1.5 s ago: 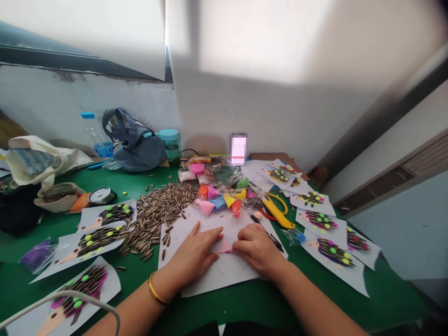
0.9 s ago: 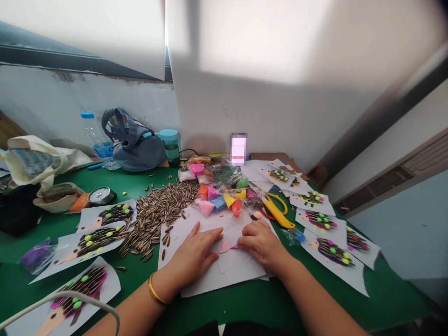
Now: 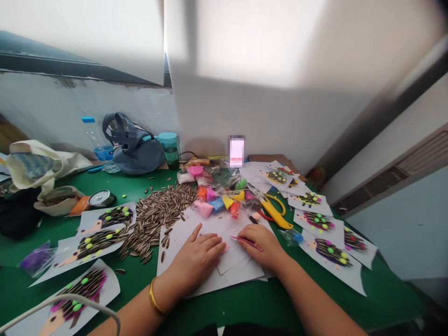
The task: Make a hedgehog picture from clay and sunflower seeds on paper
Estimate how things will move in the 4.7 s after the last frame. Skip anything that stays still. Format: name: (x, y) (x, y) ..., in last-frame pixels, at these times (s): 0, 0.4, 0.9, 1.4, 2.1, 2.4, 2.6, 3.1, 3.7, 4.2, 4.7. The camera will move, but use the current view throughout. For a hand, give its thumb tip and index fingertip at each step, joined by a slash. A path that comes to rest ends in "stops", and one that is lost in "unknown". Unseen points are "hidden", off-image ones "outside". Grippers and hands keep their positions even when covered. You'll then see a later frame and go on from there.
pink plastic clay tool: (246, 243) (247, 241) (255, 237) (256, 246) (258, 244) hidden hidden hidden hidden hidden hidden
small bag of black clay: hidden hidden hidden hidden (250, 197) (239, 221) (233, 227) (225, 235) (224, 234) (223, 237) (223, 238)
small paper with hedgehog outline and pink clay face: (234, 254) (232, 256) (233, 253) (234, 252) (219, 253) stops
left hand: (219, 257)/(228, 248) (222, 258)/(225, 235) (220, 258)/(226, 236) (218, 257)/(226, 244) (211, 243)/(215, 229) (215, 234)/(218, 228) (220, 230)/(219, 227) (215, 233)/(214, 232) (215, 233)/(220, 228) (217, 234)/(217, 236) (215, 235)/(216, 239)
right hand: (239, 241)/(238, 242) (239, 240)/(236, 239) (250, 233)/(243, 233) (256, 234)/(245, 233) (259, 203)/(252, 198) (243, 226)/(236, 213) (236, 234)/(224, 219) (230, 241)/(218, 225) (230, 242)/(219, 228) stops

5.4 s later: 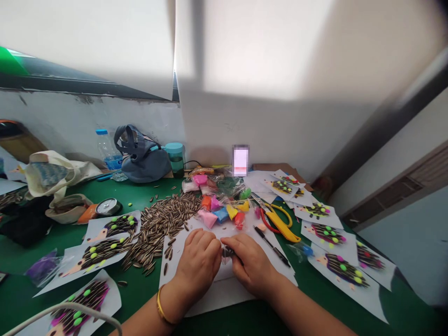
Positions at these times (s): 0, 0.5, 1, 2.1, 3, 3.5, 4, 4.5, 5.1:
small bag of black clay: (227, 251) (229, 248) (229, 248) (232, 243) (239, 236) (237, 237) (232, 244) (231, 248) (229, 248)
left hand: (218, 247)/(220, 252) (218, 246)/(223, 246) (218, 244)/(223, 242) (216, 241)/(217, 241) (221, 251)/(225, 250) (224, 245)/(224, 245) (225, 244)/(228, 239) (222, 243)/(222, 245) (218, 241)/(225, 238)
right hand: (234, 256)/(221, 242) (238, 253)/(224, 239) (238, 253)/(224, 239) (239, 249)/(227, 233) (244, 241)/(234, 225) (244, 243)/(233, 226) (239, 250)/(226, 235) stops

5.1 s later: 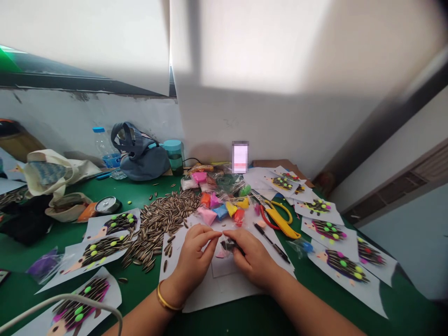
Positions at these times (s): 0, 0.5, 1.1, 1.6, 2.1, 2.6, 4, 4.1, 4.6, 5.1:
small bag of black clay: (228, 245) (237, 236) (238, 235) (237, 236) (236, 236) (236, 236) (237, 236) (237, 235) (259, 220) hidden
left hand: (217, 238)/(224, 235) (215, 238)/(214, 246) (218, 241)/(221, 246) (224, 249)/(227, 246) (226, 250)/(227, 248) (223, 248)/(225, 249) (210, 245)/(223, 236) (210, 243)/(223, 232) (210, 241)/(219, 233) (213, 246)/(221, 237)
right hand: (236, 250)/(223, 234) (244, 239)/(232, 223) (244, 239)/(233, 223) (244, 240)/(231, 223) (243, 240)/(232, 224) (243, 240)/(231, 225) (244, 239)/(232, 224) (243, 240)/(231, 224) (259, 224)/(254, 216) (245, 209)/(239, 206)

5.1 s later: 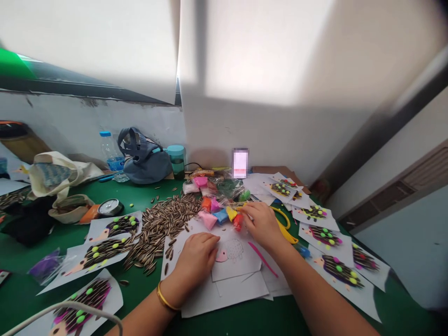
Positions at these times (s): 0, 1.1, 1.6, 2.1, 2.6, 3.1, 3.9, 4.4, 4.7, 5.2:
small bag of brown clay: hidden (230, 237) (229, 244) (229, 246) stops
left hand: (213, 250)/(221, 241) (216, 241)/(218, 236) (221, 243)/(216, 241) (221, 248)/(225, 242) (220, 248)/(225, 245) (219, 247)/(222, 246) (219, 247)/(224, 242) (220, 247)/(223, 245) (219, 245)/(224, 244) (217, 243)/(219, 244)
right hand: (245, 214)/(239, 210) (234, 245)/(226, 227) (227, 249)/(226, 245) (227, 250)/(224, 243) (224, 251)/(226, 249) (226, 253)/(226, 249) (225, 254)/(226, 250) stops

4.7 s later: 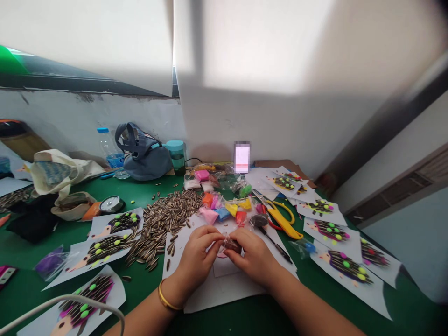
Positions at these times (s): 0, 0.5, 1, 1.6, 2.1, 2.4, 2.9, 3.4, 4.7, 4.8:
small bag of brown clay: (232, 245) (232, 246) (233, 244) (234, 243) (240, 235) (242, 233) (240, 234) (240, 235) (245, 222) (246, 220)
left hand: (221, 242)/(225, 240) (218, 239)/(221, 240) (217, 239)/(221, 234) (218, 239)/(221, 236) (221, 241)/(216, 244) (216, 239)/(220, 227) (214, 242)/(217, 241) (218, 242)/(214, 247) (217, 249)/(219, 251) (216, 250)/(219, 251)
right hand: (227, 251)/(228, 247) (227, 251)/(230, 249) (229, 248)/(230, 246) (229, 248)/(231, 244) (236, 238)/(237, 235) (236, 237)/(238, 235) (236, 237)/(238, 237) (235, 238)/(237, 237) (242, 228)/(241, 226) (243, 226)/(242, 225)

